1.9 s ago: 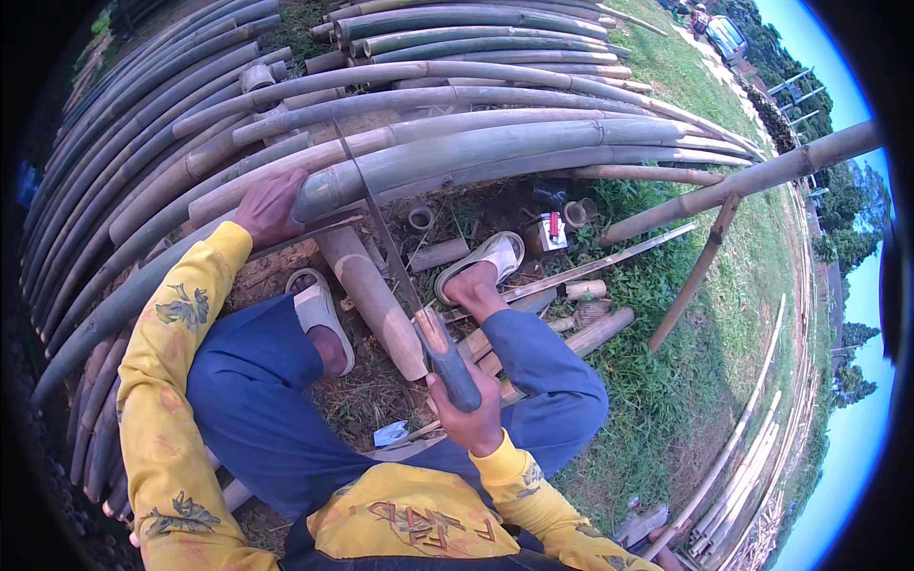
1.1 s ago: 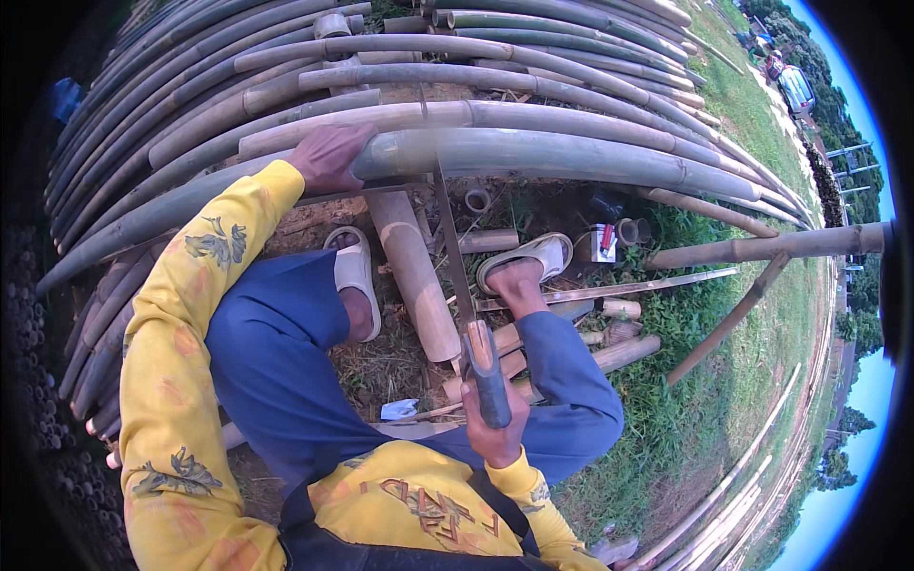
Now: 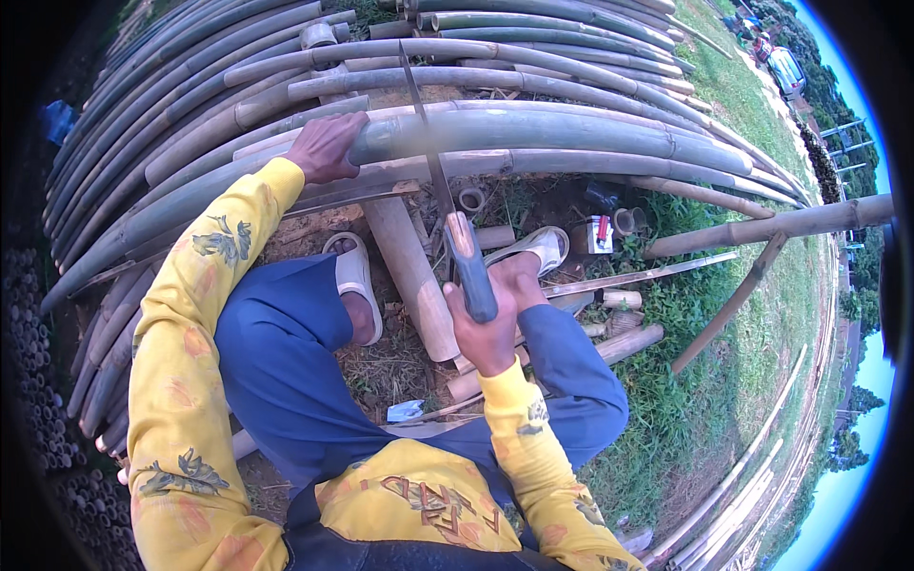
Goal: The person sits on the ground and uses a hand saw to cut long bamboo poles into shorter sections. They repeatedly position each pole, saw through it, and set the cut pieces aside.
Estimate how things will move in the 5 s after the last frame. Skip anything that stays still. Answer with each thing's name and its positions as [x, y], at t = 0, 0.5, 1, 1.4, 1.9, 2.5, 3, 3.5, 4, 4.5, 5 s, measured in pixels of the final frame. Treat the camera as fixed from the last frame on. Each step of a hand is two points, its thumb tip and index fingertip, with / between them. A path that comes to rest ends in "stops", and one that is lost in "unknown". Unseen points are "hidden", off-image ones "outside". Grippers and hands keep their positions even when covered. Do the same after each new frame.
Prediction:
hand saw: [444, 193] [440, 148] [435, 164] [442, 152] [448, 167] [443, 179] [444, 194] [458, 259] [457, 177] [462, 135] [443, 187]
long green bamboo section: [171, 213] [180, 206] [193, 206] [196, 203] [178, 215] [189, 207] [184, 214] [191, 212] [182, 230] [196, 207] [195, 188]
thick grey-green bamboo section: [593, 134] [609, 150] [597, 157] [606, 159] [600, 156] [599, 148] [599, 151] [591, 153] [609, 133] [621, 155] [603, 139]
left hand: [357, 164]/[364, 124] [360, 178]/[366, 132] [359, 185]/[361, 142] [369, 186]/[368, 146] [372, 177]/[369, 143] [369, 176]/[368, 135] [371, 181]/[368, 149] [369, 185]/[362, 149] [381, 179]/[375, 144] [388, 186]/[383, 144] [366, 167]/[365, 130]
right hand: [455, 295]/[463, 293] [440, 224]/[450, 225] [433, 240]/[442, 234] [437, 233]/[447, 221] [454, 258]/[466, 261] [447, 275]/[459, 276] [442, 281]/[452, 273] [462, 359]/[471, 352] [468, 279]/[476, 275] [452, 235]/[462, 233] [438, 286]/[447, 281]

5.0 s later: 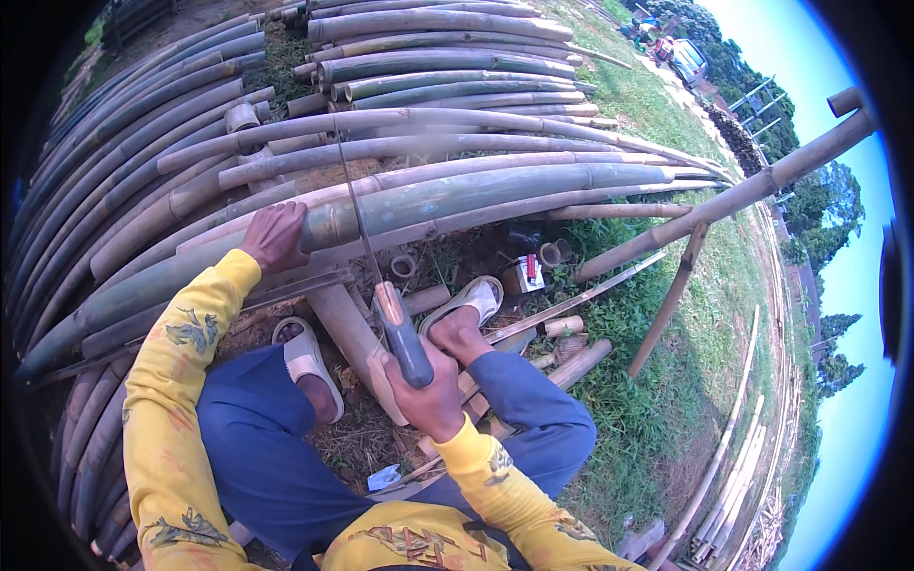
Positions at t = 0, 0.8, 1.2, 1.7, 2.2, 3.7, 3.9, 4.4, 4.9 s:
hand saw: [374, 267] [364, 208] [370, 206] [380, 231] [381, 252] [577, 360] [559, 349] [533, 345] [493, 351]
long green bamboo section: [143, 288] [143, 320] [140, 316] [148, 308] [150, 317] [139, 337] [144, 343] [159, 343] [180, 350]
thick grey-green bamboo section: [514, 186] [513, 191] [517, 184] [518, 192] [512, 186] [517, 206] stops
left hand: [299, 253]/[293, 216] [316, 272]/[305, 234] [319, 266]/[309, 228] [316, 258]/[309, 223] [313, 258]/[304, 222] [316, 270]/[302, 243] [322, 281]/[305, 262] [329, 303]/[320, 275] [329, 313]/[311, 281]
right hand: [387, 359]/[394, 353] [378, 294]/[386, 290] [390, 299]/[401, 304] [397, 323]/[406, 321] [403, 337]/[408, 334] [554, 473]/[563, 470] [547, 471]/[556, 463] [534, 470]/[545, 457] [510, 475]/[522, 457]

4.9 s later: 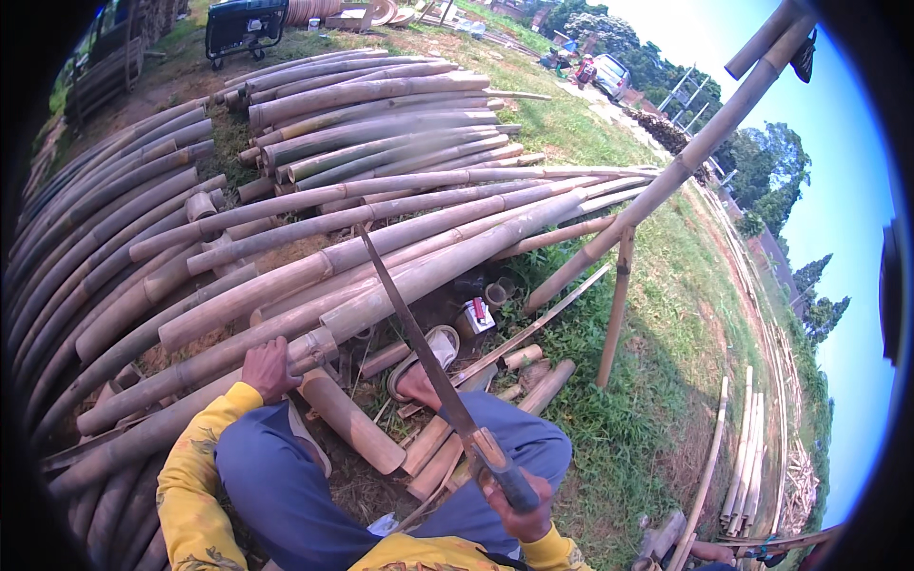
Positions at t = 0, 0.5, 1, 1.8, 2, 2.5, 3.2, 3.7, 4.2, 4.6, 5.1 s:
hand saw: [443, 383] [431, 382] [414, 383] [364, 366] [357, 360] [368, 366] [427, 376] [580, 481] hidden hidden hidden
long green bamboo section: [171, 423] [169, 425] [161, 426] [183, 415] [182, 415] [182, 410] [177, 408] [204, 379] [160, 435] stops
thick grey-green bamboo section: [457, 258] [463, 256] [443, 267] [434, 275] [431, 276] [430, 275] [437, 277] [422, 280] stops
left hand: [300, 378]/[279, 352] [300, 380]/[283, 347] [295, 378]/[279, 345] [293, 387]/[278, 351] [293, 385]/[278, 353] [294, 388]/[281, 351] [285, 376]/[269, 342] [283, 386]/[270, 351] [226, 374]/[209, 348] [158, 444]/[176, 448] [141, 429]/[154, 430]
right hand: [485, 489]/[490, 470] [474, 489]/[477, 467] [455, 479]/[457, 465] [406, 430]/[413, 424] [403, 425]/[410, 419] [417, 433]/[418, 423] [476, 464]/[474, 447] [565, 544]/[573, 540] [520, 528]/[526, 515] [402, 342]/[401, 335] [345, 361]/[351, 373]

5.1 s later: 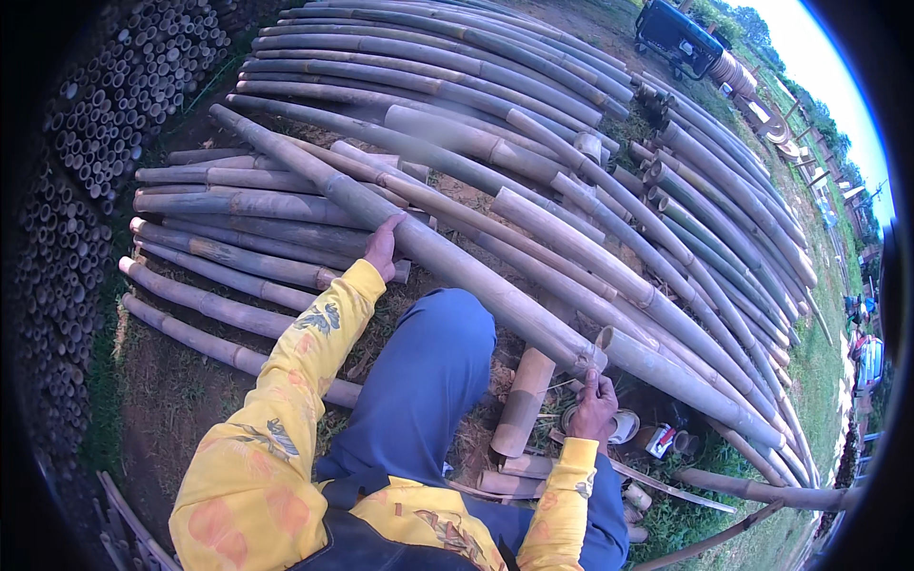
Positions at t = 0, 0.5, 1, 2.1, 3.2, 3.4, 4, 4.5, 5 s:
long green bamboo section: [414, 240] [474, 170] [489, 146] [491, 125] stops
thick grey-green bamboo section: [697, 388] [697, 388] [697, 388] [737, 422] [618, 253] [675, 254] [698, 310] [228, 324] [315, 292]
left hand: [402, 212]/[403, 223] [447, 131]/[447, 145] [439, 190]/[436, 162] [641, 380]/[658, 358] [456, 236]/[464, 174] [509, 228]/[521, 168] [545, 303]/[567, 232] [376, 294]/[335, 192] [493, 292]/[513, 227]
right hand: [594, 372]/[585, 382] [659, 313]/[651, 320] [653, 234]/[649, 241] [605, 551]/[620, 552] [834, 302]/[816, 283] unknown

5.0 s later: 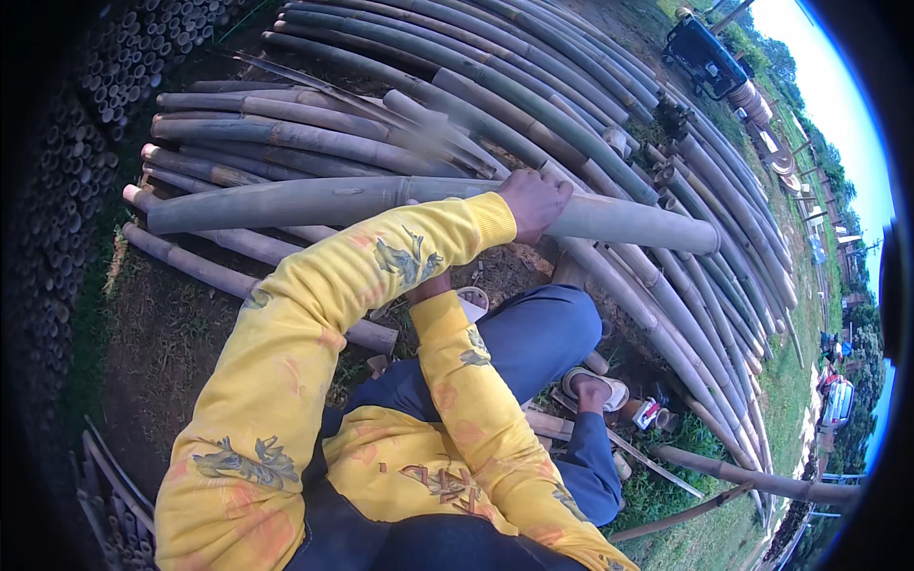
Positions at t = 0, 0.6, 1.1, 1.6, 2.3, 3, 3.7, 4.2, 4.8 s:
thick grey-green bamboo section: [436, 203] [338, 210] [311, 226] [416, 221] stops
long pale bamboo pole: [621, 293] [621, 293] [621, 293] [621, 293] [653, 326] [631, 303] [645, 316] [656, 330] [629, 312]
left hand: [531, 242]/[554, 189] [307, 220]/[333, 196] [332, 238]/[307, 224] [482, 197]/[483, 191] [491, 206]/[513, 188] [593, 281]/[603, 267] [371, 151]/[386, 128] [560, 258]/[595, 235] [527, 220]/[550, 206]
right hand: [428, 226]/[409, 209] [663, 373]/[674, 359] [590, 418]/[608, 406] [611, 478]/[637, 475] [603, 497]/[621, 501] [615, 492]/[633, 497] [605, 483]/[626, 486] [604, 475]/[625, 479] [602, 488]/[625, 492]

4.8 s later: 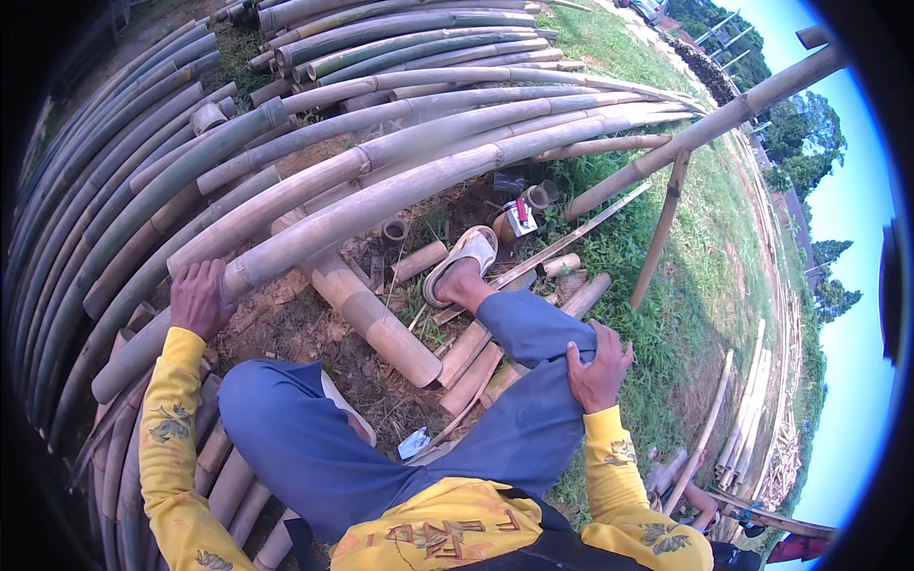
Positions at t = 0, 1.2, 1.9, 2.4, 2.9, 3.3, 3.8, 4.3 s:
long pale bamboo pole: [393, 196] [349, 209] [277, 251] [348, 204] stops
thin split bamboo stick: [111, 411] [111, 411] hidden hidden hidden [65, 361] [86, 346] [94, 320]
left hand: [230, 300]/[219, 270] [315, 245]/[306, 214] [230, 305]/[216, 267] [141, 292]/[136, 297] [152, 320]/[148, 310] [117, 261]/[112, 245] [158, 278]/[148, 260] [90, 346]/[90, 351]
right hand: [572, 344]/[595, 319] [583, 330]/[598, 310] [584, 327]/[602, 308] [589, 319]/[607, 297] [536, 293]/[543, 260] [237, 249]/[215, 195] [167, 271]/[148, 241] [175, 233]/[168, 234]

